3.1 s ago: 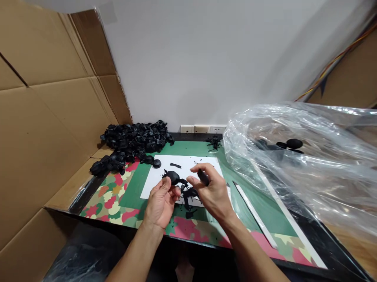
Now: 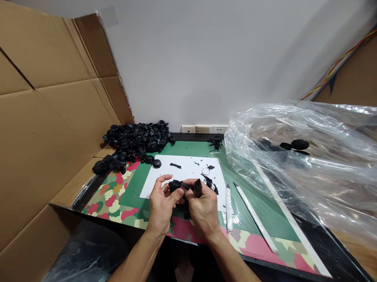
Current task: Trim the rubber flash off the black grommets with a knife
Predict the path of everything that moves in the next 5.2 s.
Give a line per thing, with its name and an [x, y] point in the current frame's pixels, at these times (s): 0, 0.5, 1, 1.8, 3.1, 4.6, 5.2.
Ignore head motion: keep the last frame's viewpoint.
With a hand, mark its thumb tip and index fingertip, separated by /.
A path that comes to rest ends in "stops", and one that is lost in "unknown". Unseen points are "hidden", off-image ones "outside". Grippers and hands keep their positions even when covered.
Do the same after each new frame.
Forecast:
black-handled trimming knife: [198, 189] [180, 195] [206, 171] [186, 191] [198, 190] [199, 191] [215, 185]
black rubber grommet: [175, 186] [175, 192] [168, 188] [174, 185] [179, 193] [183, 194] [171, 188]
left hand: [183, 186]/[173, 180] [180, 196]/[176, 199] [164, 183]/[165, 184] [179, 188]/[175, 188] [186, 201]/[179, 190] [185, 198]/[179, 188] [175, 193]/[164, 185]
right hand: [187, 188]/[183, 186] [188, 188]/[184, 184] [202, 172]/[200, 167] [183, 188]/[183, 193] [183, 192]/[188, 199] [194, 186]/[193, 191] [202, 181]/[204, 188]

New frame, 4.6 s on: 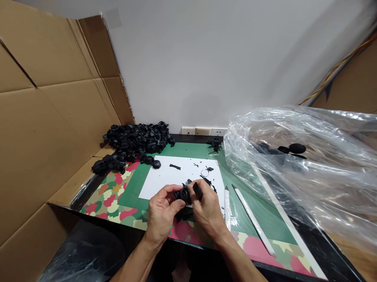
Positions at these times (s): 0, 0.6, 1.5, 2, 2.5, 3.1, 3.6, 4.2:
black-handled trimming knife: [198, 192] [214, 187] [208, 186] [215, 184] [217, 183] [209, 188] [189, 188] [193, 189]
black rubber grommet: [183, 195] [170, 189] [170, 188] [171, 189] [171, 191] [170, 189] [174, 193] [176, 195]
left hand: [184, 199]/[178, 189] [174, 194]/[163, 185] [173, 192]/[163, 184] [174, 193]/[165, 185] [174, 195]/[165, 187] [174, 196]/[166, 186] [179, 201]/[173, 185] [173, 189]/[172, 190]
right hand: [193, 187]/[192, 192] [201, 183]/[203, 190] [197, 183]/[196, 190] [206, 180]/[200, 186] [209, 182]/[198, 186] [194, 190]/[195, 193] [180, 195]/[179, 195] [180, 196]/[183, 199]

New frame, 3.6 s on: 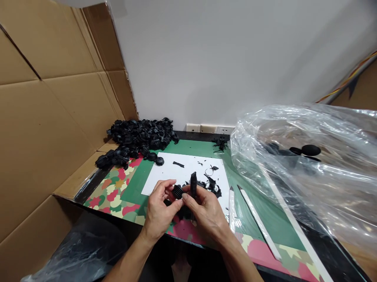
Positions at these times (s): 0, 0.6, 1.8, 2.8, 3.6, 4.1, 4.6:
black-handled trimming knife: [193, 186] [197, 188] [194, 191] [213, 195] [213, 190] [212, 191] [211, 195]
left hand: [182, 199]/[176, 183] [177, 187]/[175, 188] [176, 192]/[173, 186] [176, 194]/[176, 189] [174, 191]/[172, 187] [177, 194]/[177, 192] [180, 197]/[180, 193]
right hand: [184, 193]/[182, 193] [183, 194]/[186, 197] [182, 190]/[183, 195] [197, 194]/[196, 191] [205, 188]/[198, 192] [198, 189]/[197, 188] [199, 191]/[197, 192]

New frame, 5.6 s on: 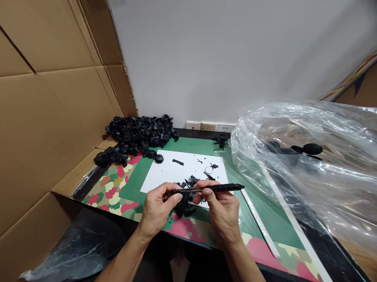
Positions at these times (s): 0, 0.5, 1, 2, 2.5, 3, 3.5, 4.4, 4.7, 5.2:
black-handled trimming knife: [214, 188] [215, 189] [219, 192] [218, 193] [222, 198] [240, 187] [230, 187] [200, 188] [194, 184] [191, 194]
black rubber grommet: [174, 194] [175, 193] [177, 194] [179, 196] [182, 199] [180, 199] [181, 196] [181, 192] [179, 199] [181, 187]
left hand: [180, 194]/[181, 192] [182, 195]/[181, 191] [184, 195]/[183, 190] [185, 198]/[185, 194] [188, 201]/[188, 198] [185, 203]/[183, 196] [181, 200]/[179, 190] [181, 201]/[177, 189] [185, 206]/[181, 189] [184, 193]/[181, 183]
right hand: [204, 187]/[199, 185] [206, 188]/[200, 186] [208, 191]/[203, 189] [210, 192]/[203, 188] [208, 195]/[204, 194] [224, 183]/[219, 185] [217, 184]/[213, 191] [187, 192]/[188, 199] [184, 189]/[185, 197] [183, 186]/[186, 204]

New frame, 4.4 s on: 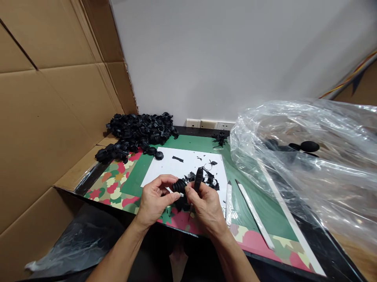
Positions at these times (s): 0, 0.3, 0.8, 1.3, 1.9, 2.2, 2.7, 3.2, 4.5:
black-handled trimming knife: [198, 183] [193, 179] [190, 188] [198, 184] [200, 185] [200, 187] [200, 187] [227, 182] [219, 178]
left hand: [180, 195]/[176, 183] [183, 199]/[180, 184] [182, 187]/[180, 178] [184, 192]/[183, 178] [188, 190]/[180, 179] [184, 186]/[176, 182] [181, 185]/[174, 183] [184, 188]/[178, 186] [183, 191]/[176, 183]
right hand: [186, 186]/[186, 193] [183, 184]/[184, 191] [182, 181]/[185, 198] [186, 185]/[184, 190] [187, 186]/[187, 192] [188, 183]/[188, 192] [191, 183]/[189, 190] [210, 180]/[205, 184] [206, 180]/[206, 181]

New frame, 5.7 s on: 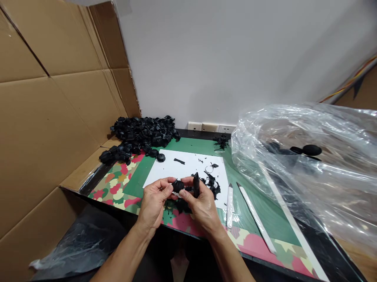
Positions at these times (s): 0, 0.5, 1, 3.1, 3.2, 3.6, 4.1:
black-handled trimming knife: [196, 186] [200, 186] [220, 185] hidden hidden [182, 178] [194, 204]
black rubber grommet: [177, 186] [174, 182] [166, 182] hidden hidden [322, 156] [322, 156]
black rubber grommet: [161, 157] [161, 157] [161, 157] [165, 163] [163, 168] [170, 175] hidden
left hand: [177, 184]/[173, 190] [175, 186]/[172, 189] [168, 188]/[162, 180] [164, 160]/[167, 159] [164, 166]/[166, 165] [174, 174]/[174, 171] [157, 180]/[160, 175]
right hand: [179, 189]/[182, 182] [182, 188]/[187, 180] [202, 183]/[202, 184] unknown

